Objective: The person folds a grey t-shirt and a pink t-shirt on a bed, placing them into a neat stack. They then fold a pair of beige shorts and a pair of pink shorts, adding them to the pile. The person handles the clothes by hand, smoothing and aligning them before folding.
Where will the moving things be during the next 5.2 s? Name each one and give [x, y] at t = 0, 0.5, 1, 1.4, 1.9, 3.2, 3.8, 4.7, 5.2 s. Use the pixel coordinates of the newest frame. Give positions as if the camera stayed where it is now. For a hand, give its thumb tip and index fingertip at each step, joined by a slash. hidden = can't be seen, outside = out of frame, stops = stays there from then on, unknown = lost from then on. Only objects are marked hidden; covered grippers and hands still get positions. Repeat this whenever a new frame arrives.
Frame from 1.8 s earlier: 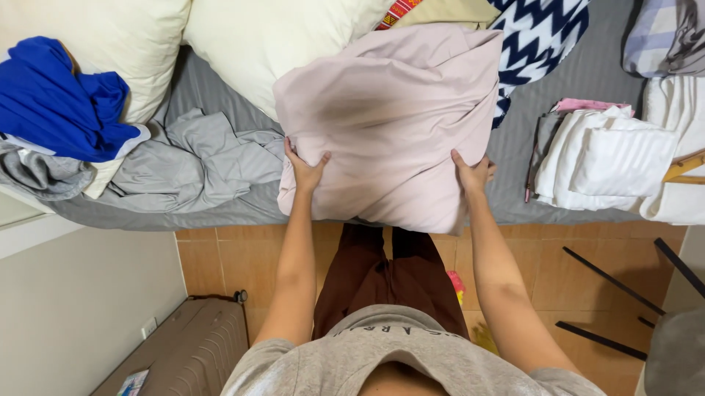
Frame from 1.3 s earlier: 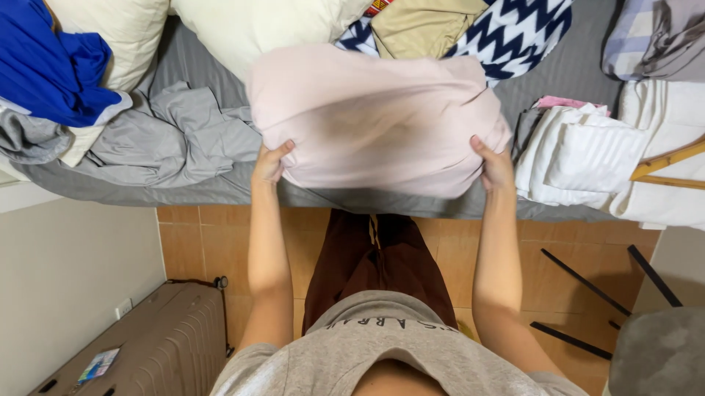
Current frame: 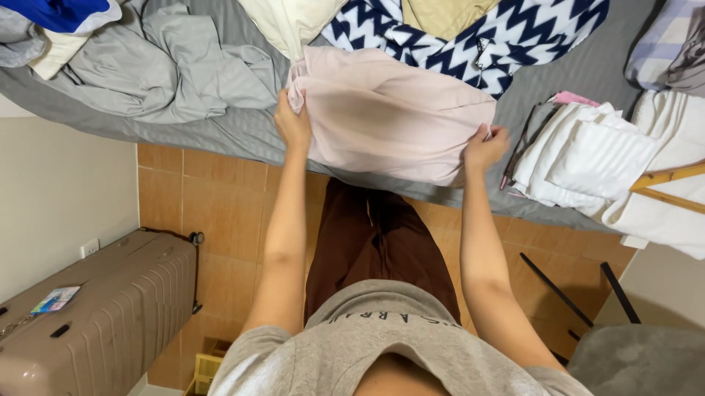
folded pale pink sheet: [390, 117] [390, 119] [388, 120] [390, 122] [417, 94] [413, 68] [420, 88] [411, 106] [405, 112]
left hand: [303, 92]/[292, 90] [379, 118]/[373, 88] [309, 111]/[263, 108] [330, 102]/[325, 94] [435, 51]/outside [358, 178]/[385, 149] [371, 183]/[366, 129] [372, 112]/[363, 126] [371, 119]/[358, 129]
right hand: [484, 124]/[490, 130] [413, 131]/[424, 105] [443, 134]/[500, 132] [441, 169]/[439, 162] [384, 170]/[378, 168] [398, 163]/[393, 144] [430, 154]/[428, 153] [443, 151]/[443, 147] [396, 176]/[374, 155]

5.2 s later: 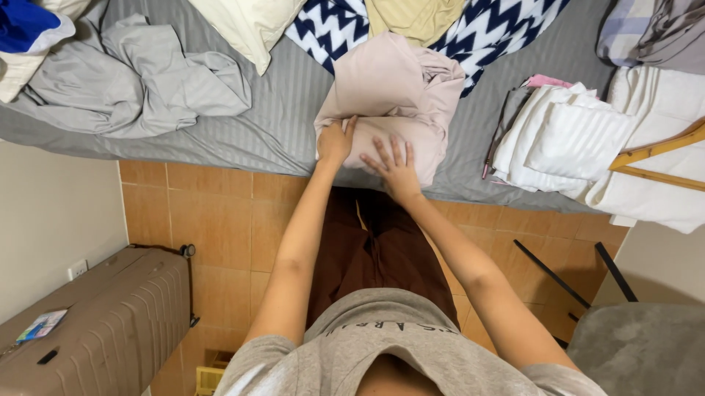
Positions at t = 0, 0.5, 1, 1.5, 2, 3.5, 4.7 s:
folded pale pink sheet: [390, 108] [390, 118] [400, 105] [402, 98] [397, 93] [397, 96] [486, 211]
left hand: [356, 116]/[343, 127] [337, 149]/[320, 131] [354, 82]/[341, 83] [348, 51]/[349, 56] [341, 56]/[337, 74] [394, 90]/[374, 51] [456, 160]/[445, 176]
right hand: [385, 174]/[360, 153] [388, 174]/[377, 130] [410, 98]/[410, 70] [446, 98]/[464, 87] [460, 100]/[461, 112] [422, 90]/[456, 86] [544, 247]/[532, 237]

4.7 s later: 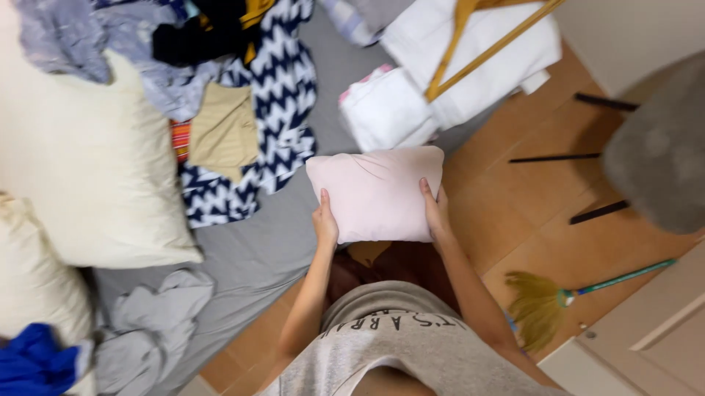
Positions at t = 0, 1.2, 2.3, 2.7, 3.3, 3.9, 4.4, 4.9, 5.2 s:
folded pale pink sheet: [377, 195] outside outside outside stops
left hand: [323, 192]/[338, 200] outside outside outside outside [396, 230]/[381, 236] [345, 305]/[330, 308] [254, 355]/[244, 358] [192, 372]/[184, 372]
right hand: [423, 179]/[426, 174] outside outside outside outside [378, 189]/[357, 174] [324, 287]/[303, 275] [238, 328]/[215, 321] [191, 331]/[172, 321]

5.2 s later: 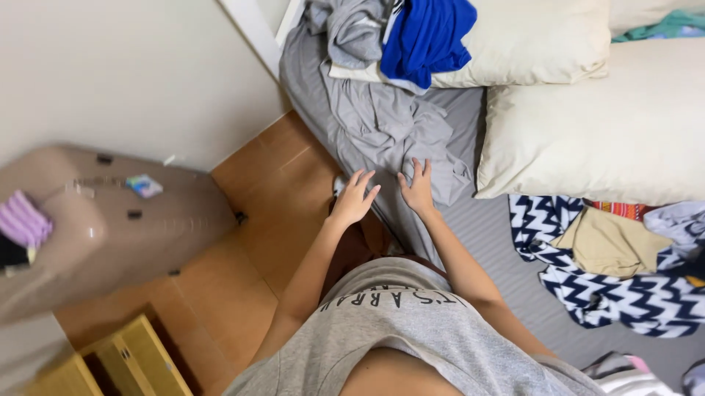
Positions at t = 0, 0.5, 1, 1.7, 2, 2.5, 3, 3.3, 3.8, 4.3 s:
folded beige shorts: [609, 242] [609, 242] [609, 242] [609, 242] [609, 242] [609, 242] [609, 242] [609, 242] [609, 242] [607, 228]
blue and yellow shirt: [427, 40] [427, 40] [448, 73] [454, 101] [500, 160] [603, 362] [596, 347] [509, 256] stops
heather grey sweatshirt: [352, 31] [352, 31] [383, 34] [404, 73] [435, 119] [559, 295] [558, 281] [481, 199] stops
left hand: [378, 189]/[372, 172] [375, 65]/[372, 52] [407, 9]/outside [416, 81]/[423, 67] [458, 146]/[470, 128] [561, 360]/[587, 339] [560, 342]/[591, 317] [505, 260]/[528, 224] [527, 261]/[554, 235] [578, 219]/[579, 195]
right hand: [399, 174]/[415, 157] [415, 60]/[447, 48] [414, 38]/[466, 27] [446, 80]/[465, 76] [497, 151]/[516, 146] [613, 390]/[619, 373] [603, 379]/[612, 366] [512, 250]/[529, 264] [535, 253]/[544, 259] [599, 258]/[614, 260]

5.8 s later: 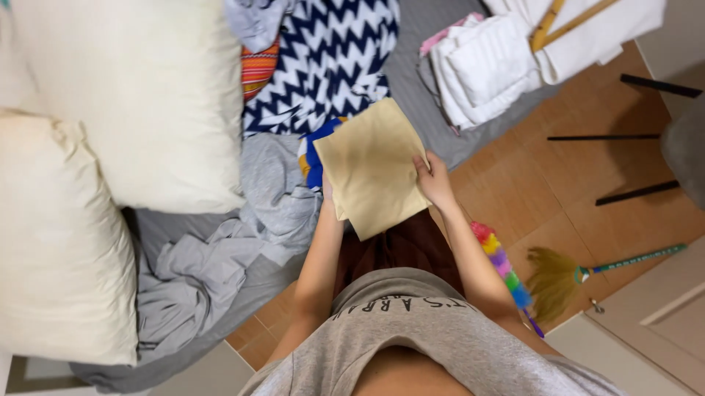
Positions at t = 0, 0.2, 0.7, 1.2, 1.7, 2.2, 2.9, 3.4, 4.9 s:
folded beige shorts: [374, 167] [418, 157] [495, 64] [514, 49] [508, 51] [504, 59] [467, 63] stops
lavender floral garment: [259, 20] [259, 20] [259, 20] [259, 20] [259, 20] [259, 20] [259, 20] [259, 20] outside
left hand: [329, 147]/[353, 141] [363, 143]/[387, 138] [453, 64]/[446, 89] [499, 58]/[498, 35] [492, 62]/[493, 36] [495, 62]/[493, 38] [405, 102]/[395, 77] outside [311, 21]/[299, 8]
right hand: [411, 157]/[412, 159] [463, 150]/[458, 153] [533, 60]/[535, 62] [504, 42]/[508, 21] [502, 43]/[507, 20] [499, 48]/[505, 25] [493, 52]/[513, 29] outside outside

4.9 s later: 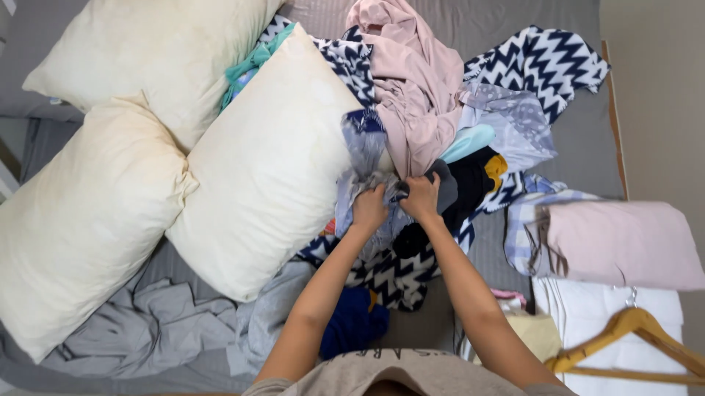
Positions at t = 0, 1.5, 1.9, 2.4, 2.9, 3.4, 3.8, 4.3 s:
crumpled pink fitted sheet: [413, 93] [388, 236] [399, 251] [400, 276] [363, 322] outside [337, 349] outside
lavender floral garment: [366, 176] [259, 324] [309, 376] [309, 376] [309, 376] [309, 376] [309, 376] hidden
dark grey cloth: [438, 187] [402, 320] stops
left hand: [385, 206]/[381, 193] [229, 241]/[193, 225] [348, 275]/[330, 258] [397, 314]/[395, 304] [286, 298]/[320, 278] outside/[388, 344] [323, 349]/[300, 296] [124, 357]/[157, 321]
right hand: [403, 197]/[405, 185] [379, 254]/[391, 242] [397, 286]/[402, 278] [431, 279]/[437, 274] [370, 326]/[368, 315] [466, 299]/[433, 279] [380, 308]/[368, 276] [393, 275]/[378, 259]

